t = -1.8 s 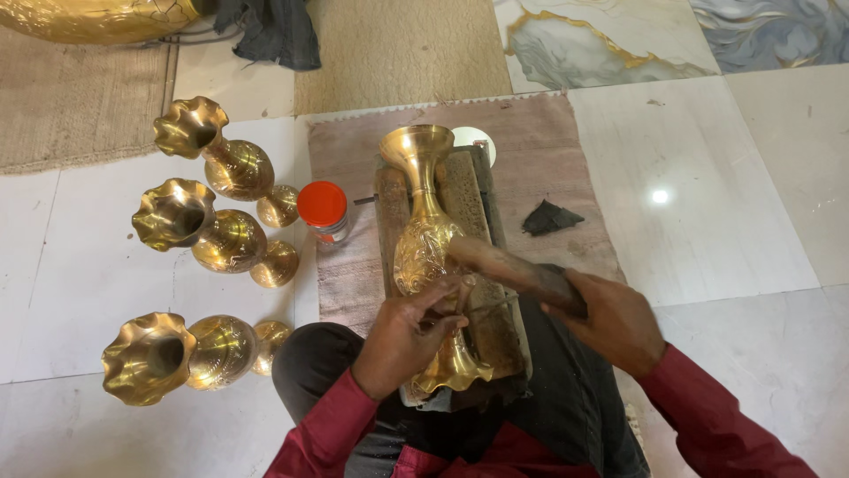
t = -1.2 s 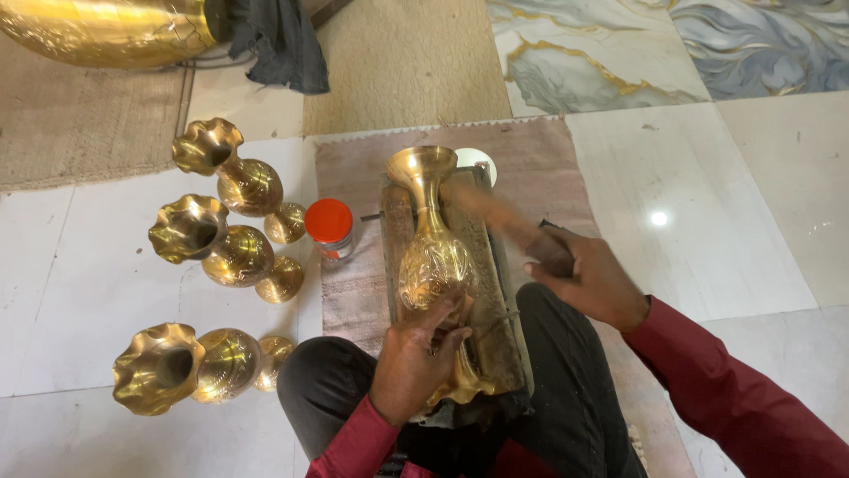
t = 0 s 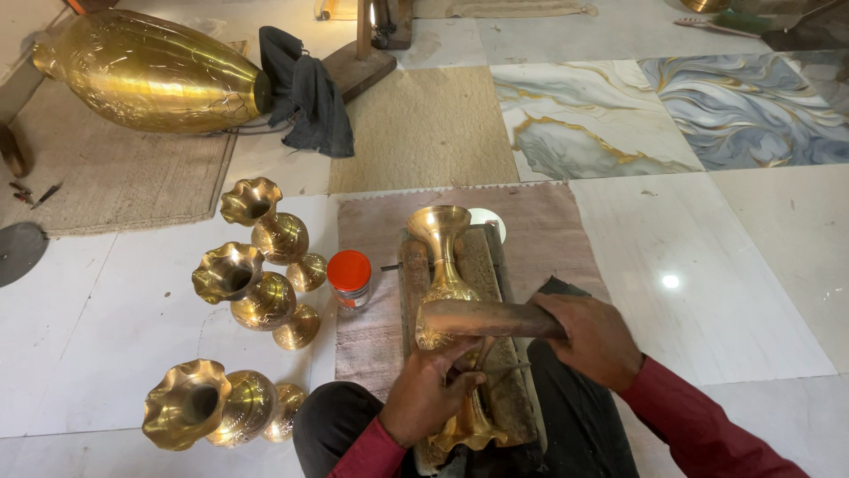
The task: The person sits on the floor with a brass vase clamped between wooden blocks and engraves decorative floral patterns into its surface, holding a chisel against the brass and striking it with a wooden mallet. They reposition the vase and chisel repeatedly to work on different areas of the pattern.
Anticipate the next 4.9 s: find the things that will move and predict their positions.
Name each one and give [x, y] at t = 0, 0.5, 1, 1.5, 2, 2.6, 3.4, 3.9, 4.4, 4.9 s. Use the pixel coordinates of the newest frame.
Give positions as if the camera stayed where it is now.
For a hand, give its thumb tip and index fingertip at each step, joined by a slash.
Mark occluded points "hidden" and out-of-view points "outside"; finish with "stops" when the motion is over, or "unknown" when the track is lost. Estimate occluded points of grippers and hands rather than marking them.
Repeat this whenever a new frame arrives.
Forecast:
wooden mallet stick: [496, 320] [490, 313] [493, 263] [499, 274] [509, 294] [526, 333] [602, 326] [589, 341] [527, 349] [551, 295]
small chisel: [480, 357] [461, 349] [457, 352] [460, 350] [464, 349] [494, 368] [522, 375] [513, 370] [482, 361] [479, 359]
left hand: [482, 379]/[486, 333] [463, 373]/[457, 329] [460, 379]/[456, 333] [460, 375]/[460, 331] [461, 377]/[462, 335] [482, 385]/[508, 345] [502, 396]/[527, 367] [493, 392]/[517, 356] [481, 390]/[488, 352] [479, 385]/[485, 345]
right hand: [539, 332]/[533, 304] [539, 326]/[529, 303] [506, 323]/[496, 300] [516, 315]/[510, 297] [520, 327]/[516, 305] [536, 374]/[550, 346] [567, 373]/[569, 353] [570, 381]/[580, 350] [549, 385]/[563, 348] [550, 349]/[551, 326]

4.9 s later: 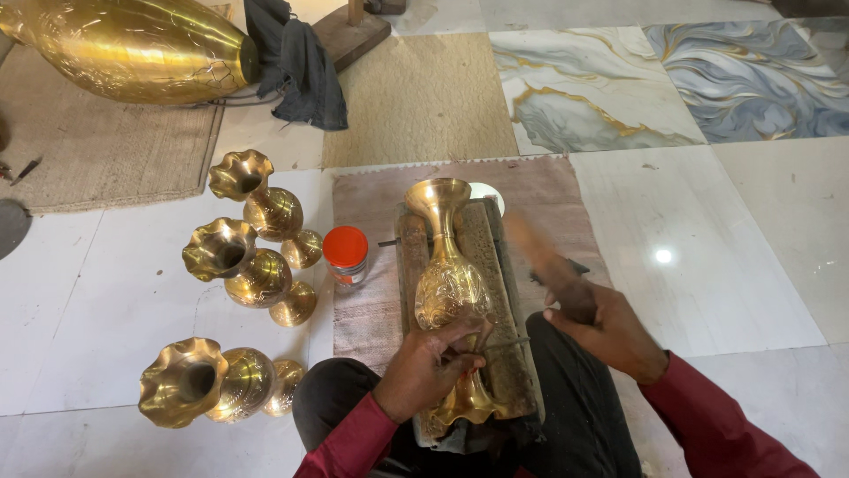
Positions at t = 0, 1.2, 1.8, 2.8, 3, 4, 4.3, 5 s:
wooden mallet stick: [550, 267] [540, 283] [542, 305] [510, 302] [501, 310] [497, 320] [505, 312] [526, 305]
small chisel: [479, 337] [473, 338] [478, 340] [462, 343] [460, 346] [456, 352] [458, 347] [438, 331]
left hand: [481, 363]/[484, 322] [473, 366]/[486, 324] [474, 366]/[490, 329] [457, 369]/[464, 331] [455, 368]/[463, 331] [460, 371]/[471, 344] [456, 369]/[466, 336] [452, 351]/[446, 348]
right hand: [551, 322]/[551, 299] [548, 328]/[549, 289] [557, 326]/[560, 308] [556, 327]/[549, 292] [549, 322]/[540, 279] [551, 334]/[540, 293] [562, 334]/[547, 286] [572, 338]/[563, 288]

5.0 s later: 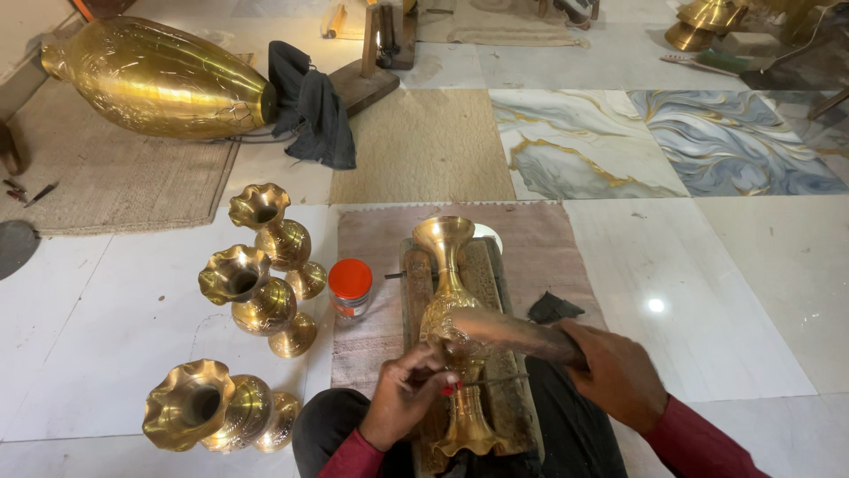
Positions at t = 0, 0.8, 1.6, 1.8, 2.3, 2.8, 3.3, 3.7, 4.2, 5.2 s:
wooden mallet stick: [521, 336] [570, 305] [587, 297] [563, 319] [555, 321] [546, 320] [539, 319] [541, 295] [544, 283] outside
small chisel: [442, 357] [498, 354] [500, 350] [497, 349] [488, 349] [481, 351] [473, 353] [467, 356] [462, 358] [428, 429]
left hand: [455, 376]/[449, 373] [497, 380]/[499, 340] [496, 376]/[502, 336] [496, 380]/[503, 337] [483, 381]/[490, 339] [480, 379]/[485, 337] [473, 377]/[478, 338] [465, 379]/[471, 347] [461, 381]/[466, 346] [455, 450]/[438, 422]
right hand: [563, 367]/[555, 321] [580, 350]/[578, 294] [594, 348]/[592, 297] [593, 350]/[585, 296] [592, 347]/[577, 297] [590, 343]/[569, 292] [585, 334]/[560, 285] [582, 329]/[556, 285] [573, 322]/[546, 276] [513, 455]/[506, 427]

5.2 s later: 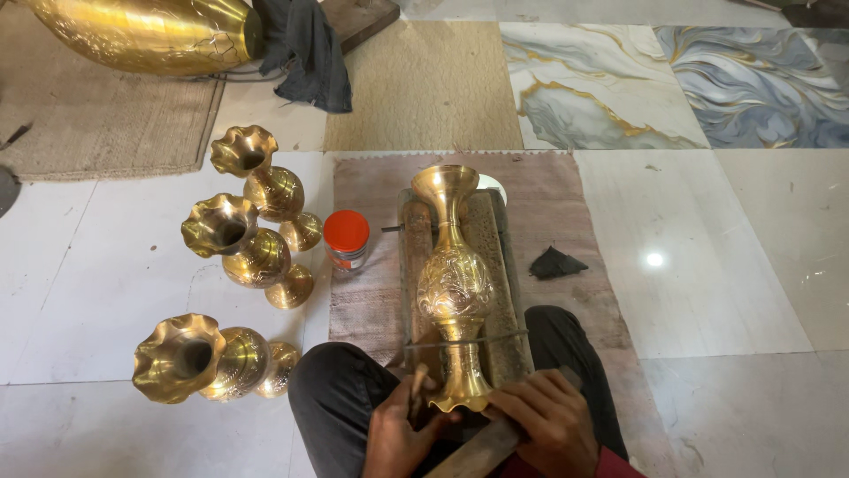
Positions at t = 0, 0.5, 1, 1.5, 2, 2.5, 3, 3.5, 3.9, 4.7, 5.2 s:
wooden mallet stick: [487, 447] [503, 425] [552, 329] [562, 304] [576, 292] [616, 259] [618, 263] [625, 263] [576, 291] [587, 276] [567, 274]
small chisel: [418, 389] [420, 372] [422, 351] [506, 306] [516, 312] [517, 310] [512, 313] [506, 313] [504, 313] [491, 317] [478, 317]
left hand: [444, 410]/[428, 383] [462, 419]/[459, 408] [429, 372]/[429, 356] [516, 336]/[513, 307] [514, 338]/[524, 300] [508, 335]/[518, 298] [507, 339]/[517, 301] [503, 340]/[513, 300] [496, 339]/[508, 300] [486, 342]/[494, 297] [472, 343]/[482, 304]
right hand: [503, 420]/[497, 394] [537, 424]/[529, 392] [548, 377]/[559, 352] [592, 348]/[592, 292] [612, 332]/[605, 278] [618, 321]/[613, 267] [622, 323]/[624, 278] [625, 320]/[626, 264] [621, 323]/[606, 271] [617, 313]/[611, 266] [612, 308]/[595, 253]

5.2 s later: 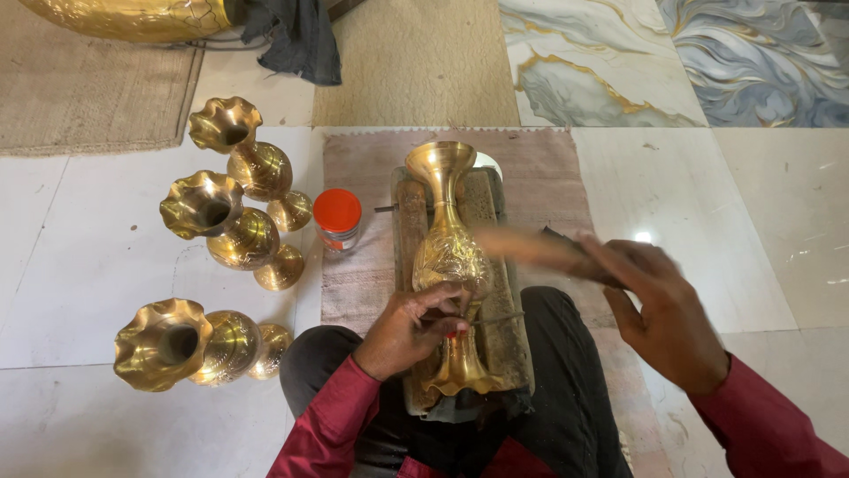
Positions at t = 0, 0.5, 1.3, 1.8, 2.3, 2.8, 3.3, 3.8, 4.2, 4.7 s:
wooden mallet stick: [557, 255] [543, 252] [560, 287] [617, 358] [574, 282] [568, 260] [555, 271] [559, 265] [559, 271] [544, 275]
small chisel: [464, 300] [456, 304] [336, 288] [355, 291] [465, 306] [472, 306] [473, 306] [474, 305] [471, 307] [447, 307]
left hand: [458, 326]/[468, 287] [454, 330]/[462, 290] [367, 303]/[342, 273] [383, 308]/[363, 281] [467, 334]/[471, 299] [474, 336]/[474, 292] [473, 335]/[474, 291] [471, 338]/[475, 289] [469, 336]/[479, 293] [451, 333]/[454, 295]
right hand: [602, 290]/[587, 233] [602, 282]/[573, 225] [585, 324]/[581, 277] [607, 383]/[629, 359] [593, 323]/[598, 276] [608, 300]/[578, 240] [611, 287]/[577, 247] [613, 281]/[582, 243] [619, 281]/[579, 250] [608, 294]/[566, 254]

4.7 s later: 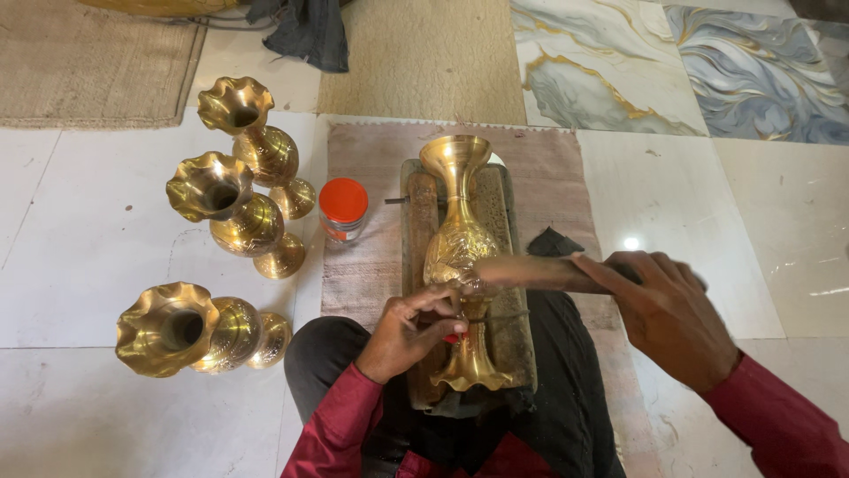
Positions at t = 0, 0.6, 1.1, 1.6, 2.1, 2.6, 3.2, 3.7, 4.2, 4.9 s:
wooden mallet stick: [557, 274] [526, 226] [513, 223] [518, 240] [537, 245] [542, 241] [519, 361] [469, 418] [520, 343] [579, 275]
small chisel: [458, 301] [443, 302] [445, 301] [446, 301] [446, 305] [442, 305] [383, 319] [434, 370] [448, 345] [475, 297]
engraved brass vase: [462, 260] [462, 260] [462, 260] [462, 260] [462, 260] [462, 260] [462, 260] [469, 269] [471, 265] [484, 264]
left hand: [461, 328]/[465, 290] [453, 331]/[446, 291] [455, 331]/[448, 290] [454, 331]/[449, 292] [454, 330]/[452, 320] [455, 331]/[455, 324] [405, 334]/[403, 320] [445, 360]/[436, 353] [480, 378]/[460, 379] [492, 322]/[477, 297]
right hand: [621, 295]/[581, 253] [588, 265]/[553, 203] [570, 265]/[536, 202] [585, 267]/[530, 218] [602, 256]/[529, 221] [600, 255]/[540, 223] [536, 369]/[544, 346] [499, 394]/[506, 388] [516, 378]/[509, 356] [588, 323]/[591, 282]

